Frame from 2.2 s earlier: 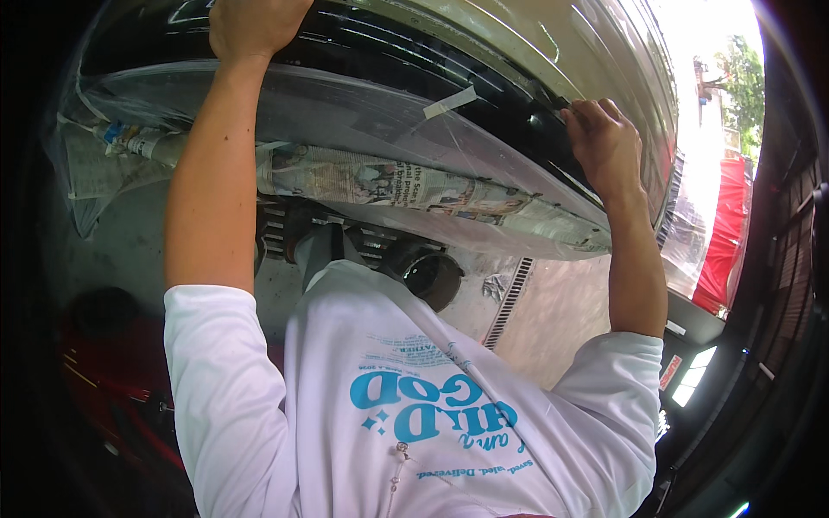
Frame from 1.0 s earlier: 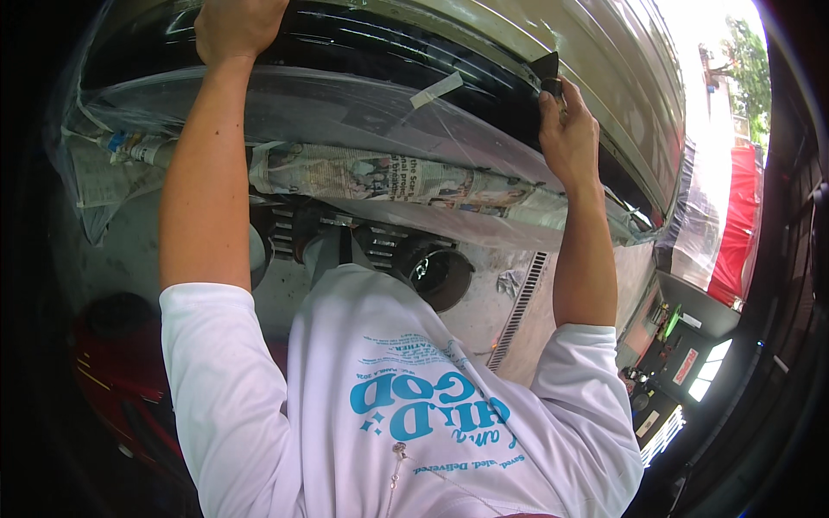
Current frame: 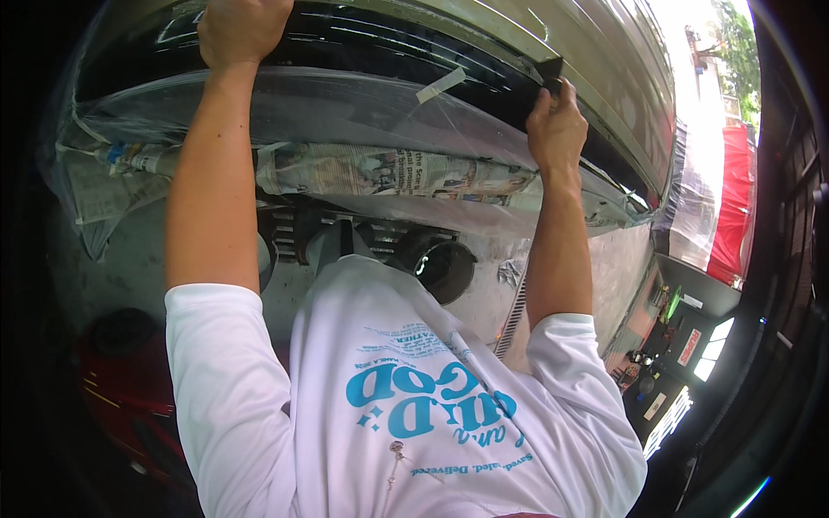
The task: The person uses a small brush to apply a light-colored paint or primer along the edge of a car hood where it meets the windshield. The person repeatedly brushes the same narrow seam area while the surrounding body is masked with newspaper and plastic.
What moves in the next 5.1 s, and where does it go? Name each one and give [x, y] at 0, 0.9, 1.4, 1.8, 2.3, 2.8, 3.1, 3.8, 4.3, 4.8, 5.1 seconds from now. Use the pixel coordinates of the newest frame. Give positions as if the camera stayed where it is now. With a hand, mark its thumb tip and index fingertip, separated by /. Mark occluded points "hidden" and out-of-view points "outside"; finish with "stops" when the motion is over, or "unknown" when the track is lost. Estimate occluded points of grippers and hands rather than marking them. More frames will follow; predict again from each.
metal scraper with wooden handle: [553, 87] [537, 81] [550, 85] [562, 98] [551, 84] [604, 188] [585, 184] [555, 97] [557, 96] [586, 127] [594, 194]
right hand: [545, 93]/[560, 80] [531, 87]/[547, 75] [539, 89]/[555, 75] [552, 97]/[569, 87] [548, 94]/[562, 86] [597, 189]/[592, 181] [576, 188]/[573, 184] [549, 101]/[558, 102] [549, 98]/[558, 100] [580, 120]/[583, 126] [590, 194]/[573, 197]

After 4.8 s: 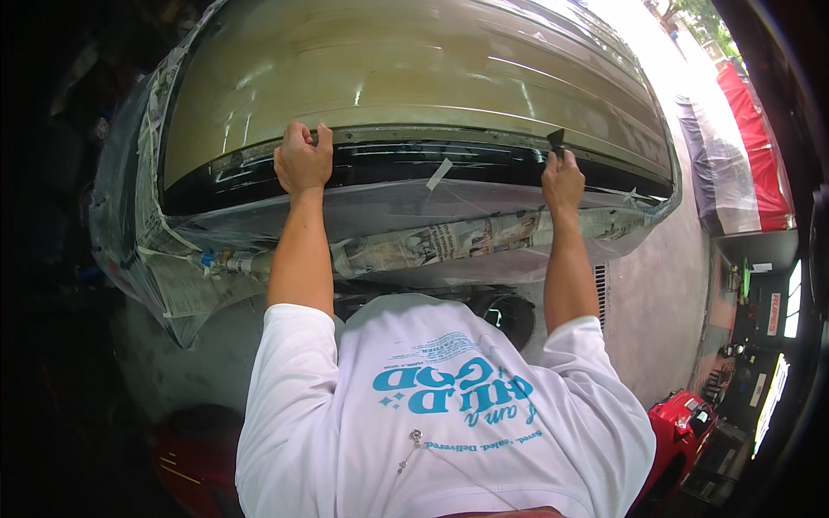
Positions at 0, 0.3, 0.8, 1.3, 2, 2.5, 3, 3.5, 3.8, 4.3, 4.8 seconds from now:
metal scraper with wooden handle: [558, 152] [579, 201] [530, 254] [510, 260] [513, 256] [497, 238] [477, 225] [505, 227] [530, 227] [535, 251] [531, 252]
left hand: [321, 123]/[306, 135] [319, 123]/[304, 132] [497, 226]/[497, 235] [496, 236]/[494, 242] [443, 194]/[446, 199] [213, 252]/[223, 266] [224, 363]/[230, 370] [238, 293]/[213, 293] [274, 177]/[260, 157] [348, 146]/[330, 133] [269, 153]/[261, 141]
right hand: [551, 148]/[557, 152] [574, 202]/[565, 210] [535, 257]/[522, 265] [513, 262]/[501, 273] [519, 258]/[504, 267] [504, 237]/[488, 246] [485, 223]/[470, 233] [508, 228]/[497, 230] [527, 241]/[529, 223] [532, 263]/[534, 249] [530, 263]/[531, 253]

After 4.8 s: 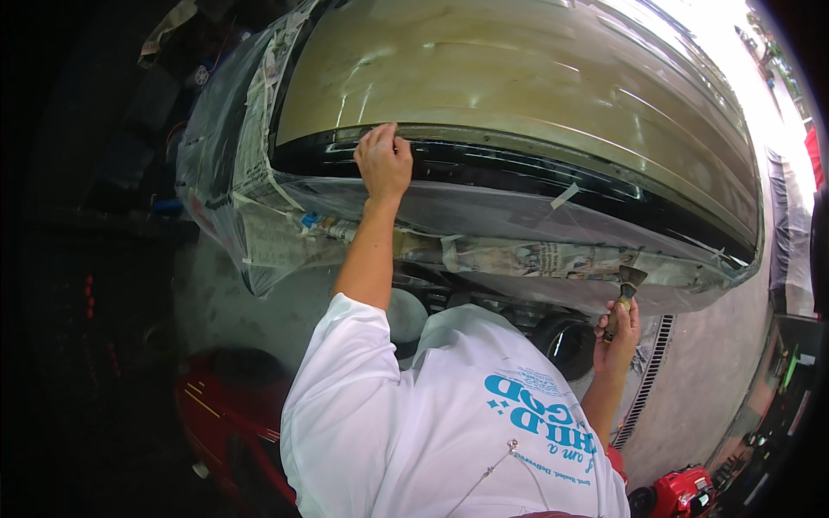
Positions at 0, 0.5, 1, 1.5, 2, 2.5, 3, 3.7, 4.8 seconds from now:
metal scraper with wooden handle: [626, 294] [611, 270] [625, 259] [502, 135] [479, 133] [483, 135] [485, 135] [486, 135] [469, 131]
left hand: [403, 138]/[395, 124] [500, 159]/[484, 144] [419, 146]/[411, 136] [382, 128]/[378, 118] stops
right hand: [622, 304]/[625, 295] [610, 281]/[611, 270] [624, 268]/[621, 260] [511, 144]/[514, 127] [489, 143]/[487, 125] [494, 144]/[489, 126] [495, 146]/[492, 128] [488, 147]/[485, 126] [477, 143]/[469, 122]

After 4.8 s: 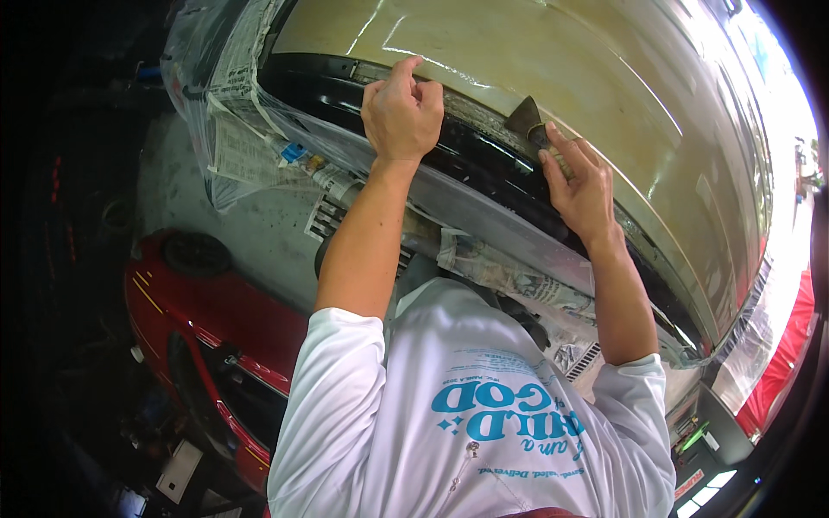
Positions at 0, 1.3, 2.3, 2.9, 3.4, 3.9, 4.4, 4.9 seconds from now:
metal scraper with wooden handle: [540, 136] [511, 113] [509, 118] [488, 104] [500, 114] [491, 108] [473, 97] [465, 93]
left hand: [426, 83]/[421, 64] [418, 82]/[424, 57] [414, 83]/[423, 56] [407, 82]/[409, 53] [408, 84]/[410, 55] [402, 86]/[393, 54] [401, 88]/[380, 54] [407, 88]/[385, 55]
right hand: [543, 156]/[546, 125] [517, 135]/[519, 104] [512, 135]/[515, 106] [501, 124]/[504, 96] [499, 130]/[504, 100] [494, 124]/[498, 95] [479, 115]/[480, 85] [473, 111]/[470, 80]

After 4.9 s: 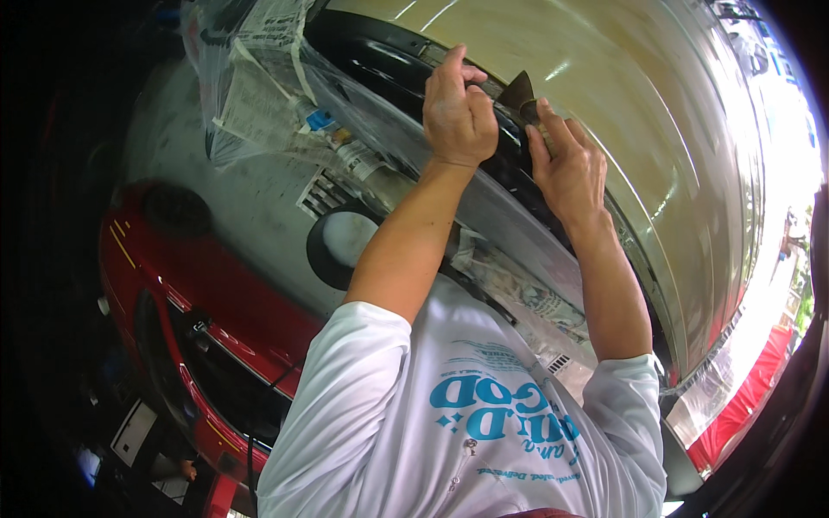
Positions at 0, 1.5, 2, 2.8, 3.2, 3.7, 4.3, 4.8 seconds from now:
metal scraper with wooden handle: [530, 113] [626, 312] [614, 385] [611, 398] [600, 378] [604, 375] [605, 373] [605, 362]
left hand: [475, 91]/[462, 51] [501, 77]/[496, 69] [579, 131]/[540, 92] [563, 103]/[534, 78] [585, 186]/[571, 164] [608, 214]/[591, 166] [530, 124]/[504, 106] [594, 185]/[556, 169]
right hand: [533, 131]/[539, 102] [618, 332]/[632, 312] [605, 394]/[616, 380] [602, 406]/[611, 391] [594, 389]/[604, 375] [599, 387]/[608, 372] [597, 383]/[607, 369] [598, 375]/[607, 358]

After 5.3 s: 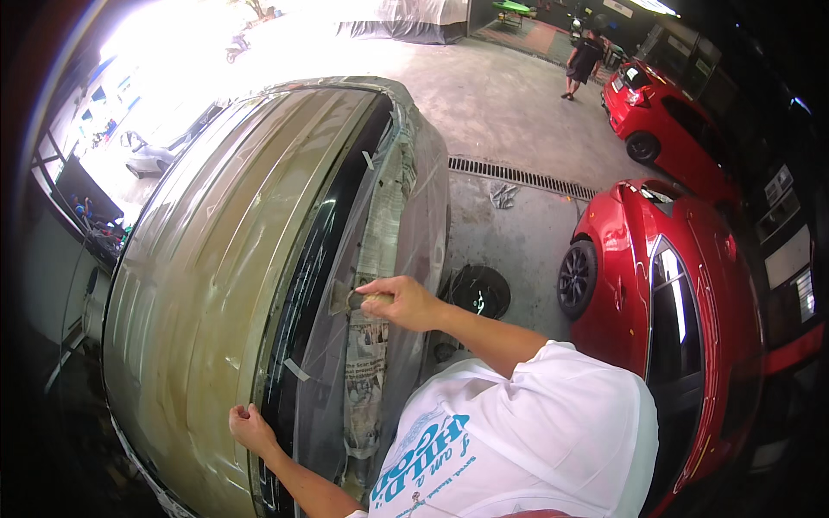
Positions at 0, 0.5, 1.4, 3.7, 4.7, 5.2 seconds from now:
metal scraper with wooden handle: [355, 299] [399, 269] [507, 215] [349, 258] [276, 299] [273, 301]
left hand: [246, 404]/[244, 410] [246, 399]/[245, 405] [238, 421]/[243, 431] unknown
right hand: [365, 309]/[358, 294] [403, 280]/[404, 271] [503, 200]/[501, 208] [355, 260]/[339, 259] [283, 295]/[274, 296] [277, 297]/[275, 292]

